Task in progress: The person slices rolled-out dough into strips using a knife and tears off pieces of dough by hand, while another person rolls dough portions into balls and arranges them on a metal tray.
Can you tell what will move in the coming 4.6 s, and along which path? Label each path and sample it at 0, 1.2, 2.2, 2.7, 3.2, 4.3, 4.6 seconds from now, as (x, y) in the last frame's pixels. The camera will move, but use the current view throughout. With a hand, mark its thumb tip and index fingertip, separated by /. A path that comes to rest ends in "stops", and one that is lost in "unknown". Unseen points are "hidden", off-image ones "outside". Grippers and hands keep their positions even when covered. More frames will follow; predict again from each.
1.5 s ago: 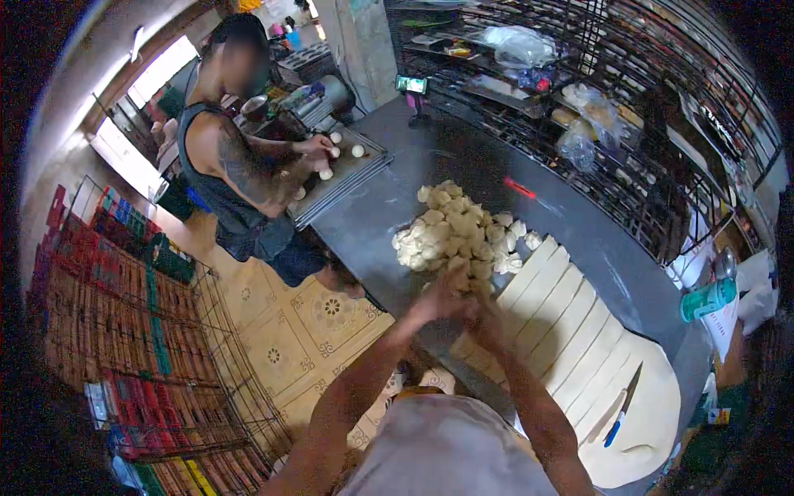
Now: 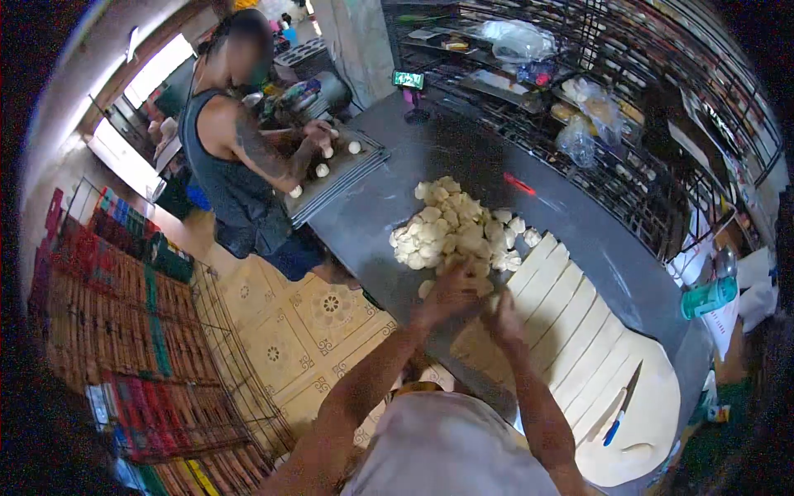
hand-sized hunk of dough: (494, 304) (472, 331) (483, 332) (480, 324) (489, 325) (457, 343) (437, 324)
left hand: (478, 291)/(477, 282) (479, 299)/(479, 280) (486, 332)/(481, 326) (485, 324)/(483, 319) (487, 269)/(480, 258) (454, 347)/(456, 341) (447, 325)/(443, 327)
right hand: (485, 307)/(489, 297) (467, 335)/(467, 328) (476, 350)/(480, 327) (477, 349)/(481, 328) (489, 337)/(487, 314) (446, 363)/(453, 356) (426, 347)/(439, 333)

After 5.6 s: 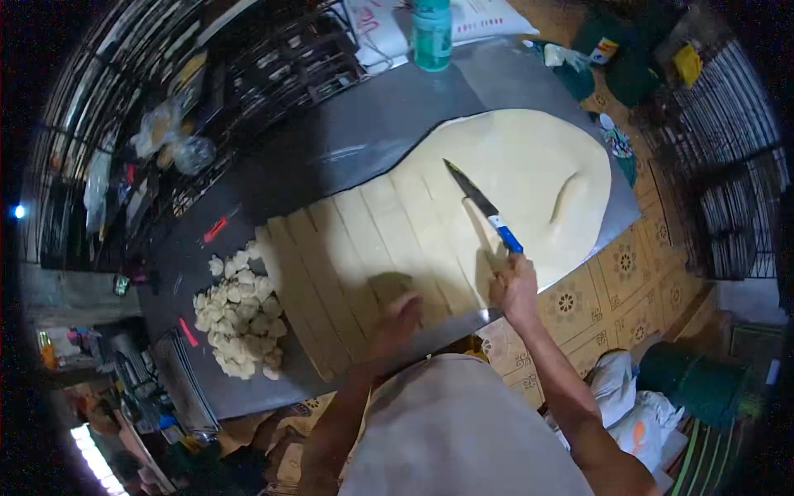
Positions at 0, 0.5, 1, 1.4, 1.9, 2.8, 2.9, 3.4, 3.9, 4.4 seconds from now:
hand-sized hunk of dough: (499, 283) (507, 274) (504, 257) (440, 297) (341, 350) (308, 382) (311, 378) (291, 375) (295, 369) hidden
left hand: (417, 310)/(418, 298) (480, 267)/(478, 252) (502, 227)/(514, 218) (504, 247)/(504, 219) (354, 340)/(335, 316) (307, 388)/(307, 376) (309, 386)/(306, 374) (299, 364)/(304, 368) (290, 367)/(286, 362) (302, 370)/(289, 362)
right hand: (490, 283)/(493, 270) (502, 274)/(506, 260) (510, 260)/(514, 253) (505, 249)/(506, 238) (346, 371)/(327, 358) (327, 388)/(307, 370) (330, 382)/(312, 366) (291, 399)/(278, 388) (304, 383)/(302, 374) (307, 387)/(294, 385)

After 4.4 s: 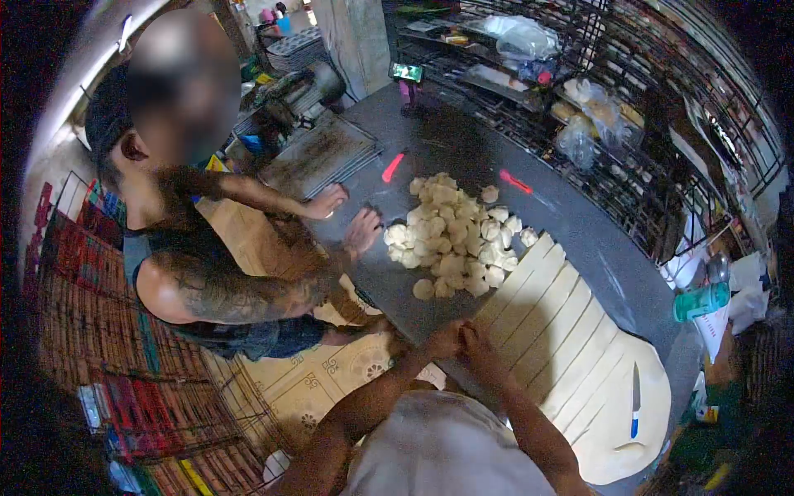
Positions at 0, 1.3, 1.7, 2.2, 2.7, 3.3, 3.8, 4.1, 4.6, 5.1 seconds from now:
blue-handled knife: (635, 399) (635, 399) (635, 399) (635, 399) (635, 399) (635, 399) (639, 396) (634, 397) (547, 360) (545, 268)
hand-sized hunk of dough: hidden (487, 319) (473, 336) (474, 330) (445, 347) (443, 331) (446, 334) stops
left hand: (467, 332)/(467, 315) (465, 297)/(457, 273) (480, 339)/(484, 331) (481, 326)/(471, 326) (468, 279)/(457, 264) (434, 336)/(439, 328) (533, 402)/(548, 347) (454, 332)/(457, 334) (454, 343)/(450, 335) (452, 344)/(459, 329)
right hand: (464, 347)/(463, 335) (469, 337)/(466, 324) (472, 347)/(475, 334) (470, 350)/(473, 333) (437, 356)/(441, 329) (502, 366)/(504, 358) (640, 416)/(641, 411) (629, 416)/(641, 405) (543, 373)/(551, 361) (536, 271)/(553, 254)

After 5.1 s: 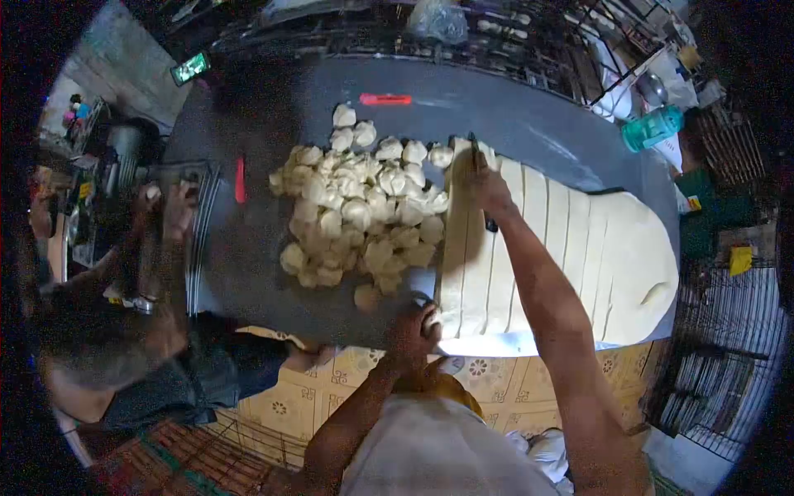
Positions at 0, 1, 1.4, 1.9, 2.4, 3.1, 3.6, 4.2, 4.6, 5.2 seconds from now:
blue-handled knife: (480, 181) (513, 286) (504, 240) (513, 380) (526, 226) (553, 327) (548, 272) (574, 297) (572, 245) (583, 359)
left hand: (436, 329)/(432, 308) (441, 331)/(437, 314) (438, 326)/(428, 311) (442, 331)/(438, 314) (441, 332)/(435, 318) (439, 326)/(434, 310) (431, 323)/(429, 308) (433, 323)/(429, 303) (432, 318)/(423, 309) (455, 321)/(446, 311)
right hand: (472, 190)/(480, 159) (510, 303)/(521, 266) (498, 230)/(508, 199) (510, 405)/(515, 372) (520, 219)/(530, 190) (547, 340)/(567, 311) (540, 269)/(554, 238) (569, 312)/(585, 282) (564, 243)/(569, 217) (581, 372)/(598, 346)

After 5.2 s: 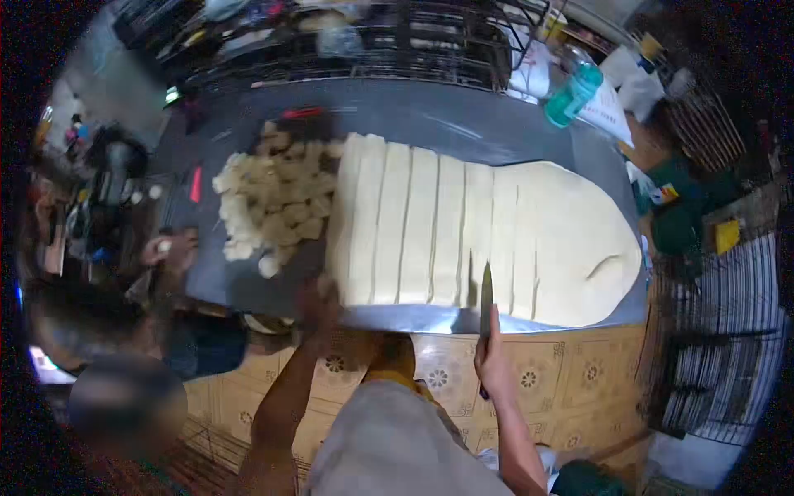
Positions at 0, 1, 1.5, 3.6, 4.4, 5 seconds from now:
blue-handled knife: (485, 327) (490, 372) (531, 223) (538, 183) (564, 363) (568, 249)
left hand: (336, 284)/(326, 273) (331, 283)/(313, 275) (323, 283)/(314, 274) (417, 300)/(421, 281) (466, 310)/(461, 283) (471, 308)/(464, 280)
right hand: (483, 343)/(498, 309) (497, 390)/(496, 358) (530, 230)/(529, 224) (534, 185)/(535, 162) (558, 374)/(574, 348) (568, 262)/(573, 233)

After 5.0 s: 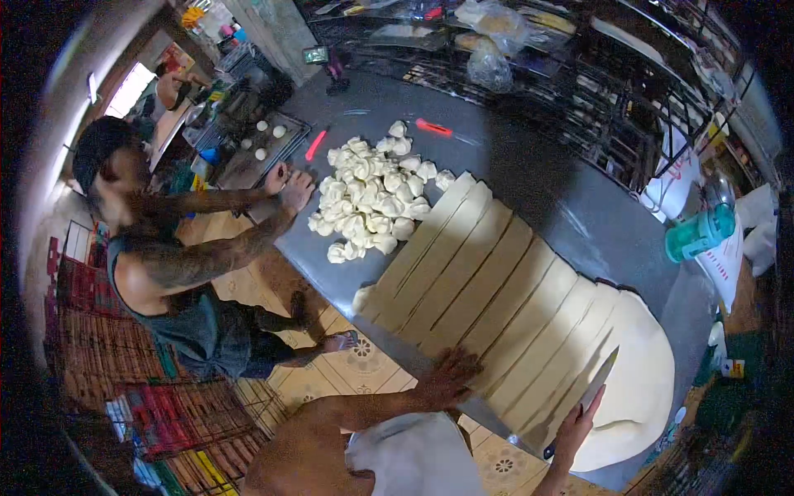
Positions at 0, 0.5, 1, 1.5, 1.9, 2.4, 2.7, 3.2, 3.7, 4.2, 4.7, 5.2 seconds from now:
blue-handled knife: (587, 399) (597, 398) (631, 324) (532, 459) outside outside outside outside (631, 386) (610, 398) outside (625, 424)
left hand: (469, 392)/(480, 366) (467, 392)/(482, 375) (466, 391)/(487, 371) (473, 397)/(488, 379) outside unknown
right hand: (577, 410)/(602, 387) (587, 409)/(613, 383) (629, 327)/(644, 303) (537, 452)/(557, 433) outside outside/(545, 492) outside outside (625, 394)/(647, 372) (606, 392)/(624, 371) outside (617, 432)/(638, 413)

